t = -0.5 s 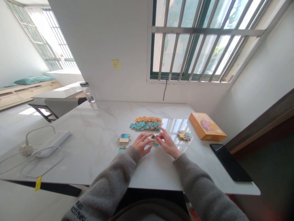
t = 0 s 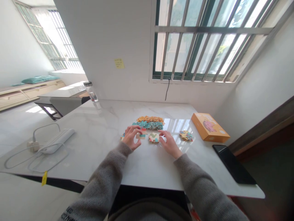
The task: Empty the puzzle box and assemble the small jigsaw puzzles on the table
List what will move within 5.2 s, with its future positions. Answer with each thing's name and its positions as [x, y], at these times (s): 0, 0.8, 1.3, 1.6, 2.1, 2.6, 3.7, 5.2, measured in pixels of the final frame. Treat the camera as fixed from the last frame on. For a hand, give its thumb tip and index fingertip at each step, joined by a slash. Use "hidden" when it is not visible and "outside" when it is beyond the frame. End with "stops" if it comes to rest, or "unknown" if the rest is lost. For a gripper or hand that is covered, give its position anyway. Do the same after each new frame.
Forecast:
teal, red and cream puzzle piece: [142, 133] [127, 136] [127, 135] [127, 135] [127, 135] [127, 135] hidden hidden
cream puzzle piece with green and teal patches: [154, 136] [154, 136] [153, 137] [153, 140] [153, 140] [151, 138] [126, 136] [127, 136]
left hand: [138, 139]/[141, 135] [124, 142]/[126, 137] [143, 142]/[147, 135] [145, 144]/[150, 139] [147, 144]/[152, 139] [143, 142]/[147, 136] [121, 141]/[125, 137] [152, 148]/[154, 141]
right hand: [161, 137]/[158, 131] [157, 141]/[154, 137] [155, 142]/[155, 135] [154, 145]/[153, 136] [156, 138]/[156, 129] [158, 136]/[161, 126] [157, 140]/[154, 138] [158, 136]/[158, 127]

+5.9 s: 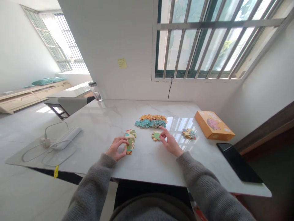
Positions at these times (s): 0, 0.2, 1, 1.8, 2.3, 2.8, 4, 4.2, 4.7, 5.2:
bright green puzzle piece: [156, 135] [156, 135] [156, 135] [156, 139] [155, 134] [158, 139] [134, 141] [128, 144] [128, 147] hidden
left hand: [126, 149]/[129, 145] [122, 152]/[125, 149] [130, 145]/[132, 146] [151, 143]/[153, 137] [153, 140]/[152, 134] [153, 144]/[157, 138] [130, 147]/[134, 142] [123, 150]/[126, 147] [121, 154]/[124, 151] [142, 146]/[145, 142]
right hand: [161, 136]/[159, 127] [160, 137]/[157, 128] [160, 140]/[158, 136] [160, 144]/[156, 133] [159, 139]/[158, 129] [162, 136]/[161, 126] [160, 137]/[157, 134] [159, 137]/[156, 134] [160, 139]/[156, 136] [160, 141]/[159, 137]

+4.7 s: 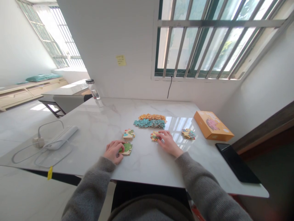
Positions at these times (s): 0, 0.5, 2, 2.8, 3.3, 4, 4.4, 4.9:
green and orange striped puzzle piece: [155, 136] [155, 136] [156, 137] [128, 132] stops
left hand: [119, 155]/[122, 152] [141, 146]/[144, 143] [151, 142]/[155, 136] [124, 136]/[127, 132] [124, 138]/[127, 135] [150, 143]/[155, 134] [149, 145]/[153, 141] [153, 146]/[153, 137]
right hand: [159, 140]/[155, 137] [159, 141]/[158, 137] [159, 136]/[159, 127] [160, 137]/[157, 134] [160, 138]/[156, 136] [159, 141]/[156, 131] [157, 142]/[155, 132] [157, 138]/[157, 130]

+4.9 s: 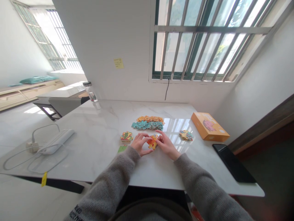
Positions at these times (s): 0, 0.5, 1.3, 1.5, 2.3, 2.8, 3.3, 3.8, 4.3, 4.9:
orange and yellow puzzle piece: [153, 142] [153, 140] [155, 141] [153, 142] [124, 151] stops
yellow, red and purple puzzle piece: hidden hidden hidden hidden [153, 139] [154, 141] [158, 143] [156, 136] [155, 139] [154, 139]
left hand: [151, 148]/[151, 139] [147, 144]/[153, 137] [150, 146]/[152, 139] [149, 149]/[152, 141] [117, 156]/[121, 153] [126, 154]/[129, 151] [152, 148]/[157, 138] [154, 145]/[154, 134] stops
right hand: [155, 140]/[155, 131] [155, 140]/[155, 131] [156, 139]/[155, 130] [155, 140]/[155, 131] [158, 140]/[154, 137] [158, 144]/[154, 136] [158, 143]/[157, 141] [159, 136]/[159, 137] [158, 137]/[158, 136] [157, 138]/[156, 131]

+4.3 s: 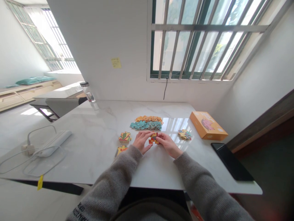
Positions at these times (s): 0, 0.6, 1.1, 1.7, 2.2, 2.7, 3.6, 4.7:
yellow, red and purple puzzle piece: [153, 139] [153, 139] [128, 132] [125, 137] stops
bunch of teal-backed puzzle pieces: [135, 125] [135, 125] [135, 125] [135, 125] [135, 125] [135, 125] [138, 125] [155, 135]
left hand: [152, 144]/[154, 133] [151, 144]/[154, 135] [126, 137]/[129, 132] [121, 141]/[125, 137] [122, 137]/[123, 133] [128, 129]/[128, 125] [138, 129]/[141, 123] [152, 141]/[155, 131]
right hand: [156, 137]/[156, 136] [155, 138]/[155, 130] [160, 134]/[161, 126] [159, 136]/[160, 126] [159, 137]/[157, 132] [159, 138]/[155, 136] [160, 138]/[156, 135] [160, 139]/[156, 132]

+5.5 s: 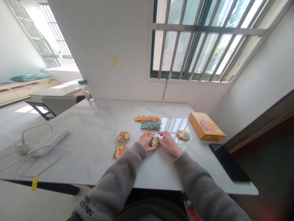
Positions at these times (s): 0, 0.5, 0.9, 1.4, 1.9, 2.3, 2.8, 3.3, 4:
yellow-green and white puzzle piece: hidden [158, 139] [160, 137] [159, 138] [157, 137] [155, 137] [123, 134] stops
left hand: [156, 147]/[156, 135] [155, 143]/[155, 136] [158, 145]/[158, 138] [157, 144]/[157, 140] [155, 143]/[155, 139] [152, 144]/[154, 140] [118, 137]/[118, 133] [119, 141]/[121, 137] [145, 144]/[148, 138]
right hand: [159, 140]/[157, 136] [160, 142]/[157, 135] [163, 134]/[162, 128] [162, 137]/[160, 129] [159, 142]/[159, 131] [158, 143]/[158, 130] [160, 139]/[157, 131] [158, 140]/[154, 136] [157, 143]/[155, 136]

